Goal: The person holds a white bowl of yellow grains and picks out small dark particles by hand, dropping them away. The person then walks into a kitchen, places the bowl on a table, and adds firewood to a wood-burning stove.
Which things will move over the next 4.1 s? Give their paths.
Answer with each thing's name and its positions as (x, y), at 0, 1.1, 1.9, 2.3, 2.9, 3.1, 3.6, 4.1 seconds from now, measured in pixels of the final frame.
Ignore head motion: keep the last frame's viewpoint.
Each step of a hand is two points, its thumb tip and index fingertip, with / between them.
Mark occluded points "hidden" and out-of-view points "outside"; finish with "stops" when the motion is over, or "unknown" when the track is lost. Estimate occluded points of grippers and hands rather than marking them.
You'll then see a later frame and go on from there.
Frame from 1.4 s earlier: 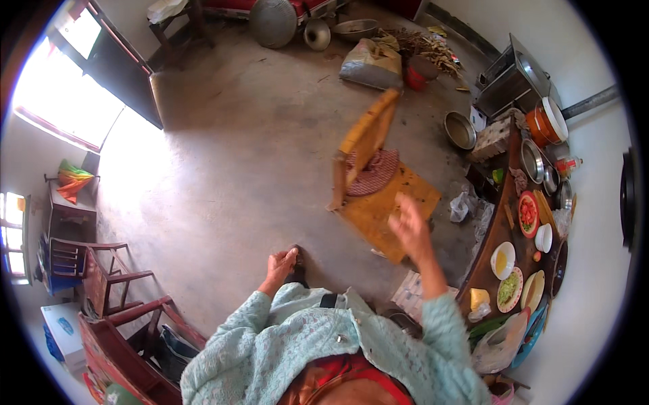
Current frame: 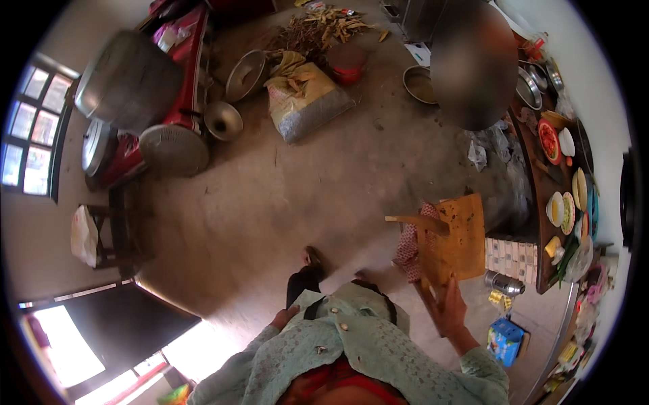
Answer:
left hand: (295, 305)/(288, 315) (268, 166)/(267, 169) (336, 91)/(333, 106) (348, 64)/(344, 72) (365, 47)/(360, 59) (363, 41)/(361, 51) (355, 25)/(353, 30) (356, 21)/(352, 27)
right hand: (435, 307)/(451, 280) (470, 271)/(486, 252) (424, 110)/(423, 109) (435, 45)/(433, 41) outside/(446, 5) outside/(452, 2) (453, 2)/(452, 8) (454, 5)/(452, 8)

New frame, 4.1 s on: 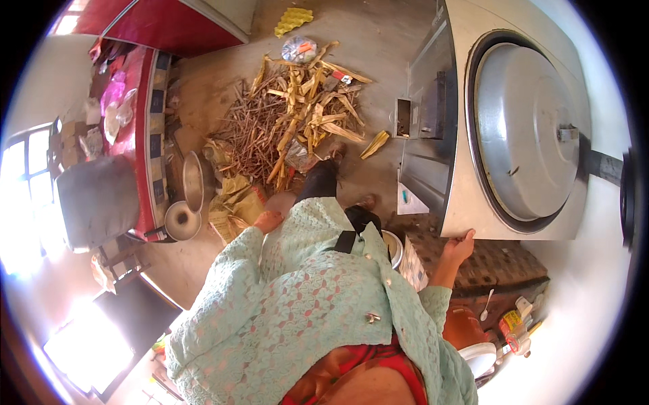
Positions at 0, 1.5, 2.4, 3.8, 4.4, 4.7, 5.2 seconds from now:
small red stool with round brown seat: (281, 205) (276, 212) (307, 217) hidden hidden hidden hidden
metal stove firebox door: (432, 107) (432, 107) (432, 107) (432, 107) (431, 107) (419, 98) (415, 102)
left hand: (283, 219)/(281, 216) (280, 223)/(283, 214) (263, 191)/(268, 185) (406, 132)/(407, 123) (415, 125)/(417, 120) (399, 102)/(400, 98) (372, 99)/(374, 94)
right hand: (473, 232)/(469, 225) (494, 272)/(500, 275) (495, 283)/(493, 283) (518, 241)/(516, 238) (517, 252)/(514, 248) (517, 250)/(512, 244) (526, 256)/(527, 248)

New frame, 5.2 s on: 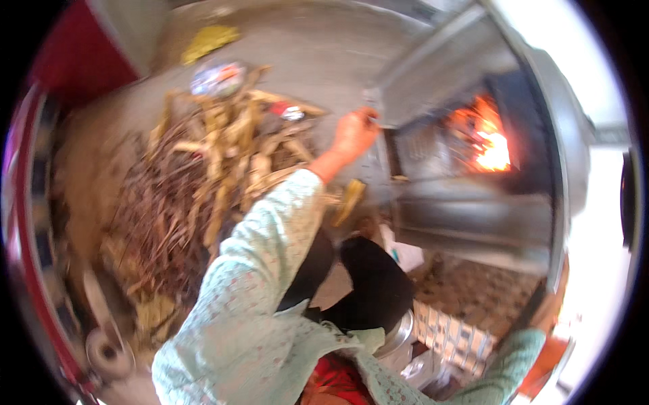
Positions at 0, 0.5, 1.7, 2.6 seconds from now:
small bunch of firewood twigs: hidden hidden (178, 244) (142, 257)
left hand: (375, 126)/(375, 117) (206, 190)/(201, 186) (178, 248)/(171, 239) (133, 271)/(132, 267)
right hand: (566, 254)/(559, 246) (566, 251)/(558, 245) (421, 275)/(417, 262) (421, 273)/(418, 261)

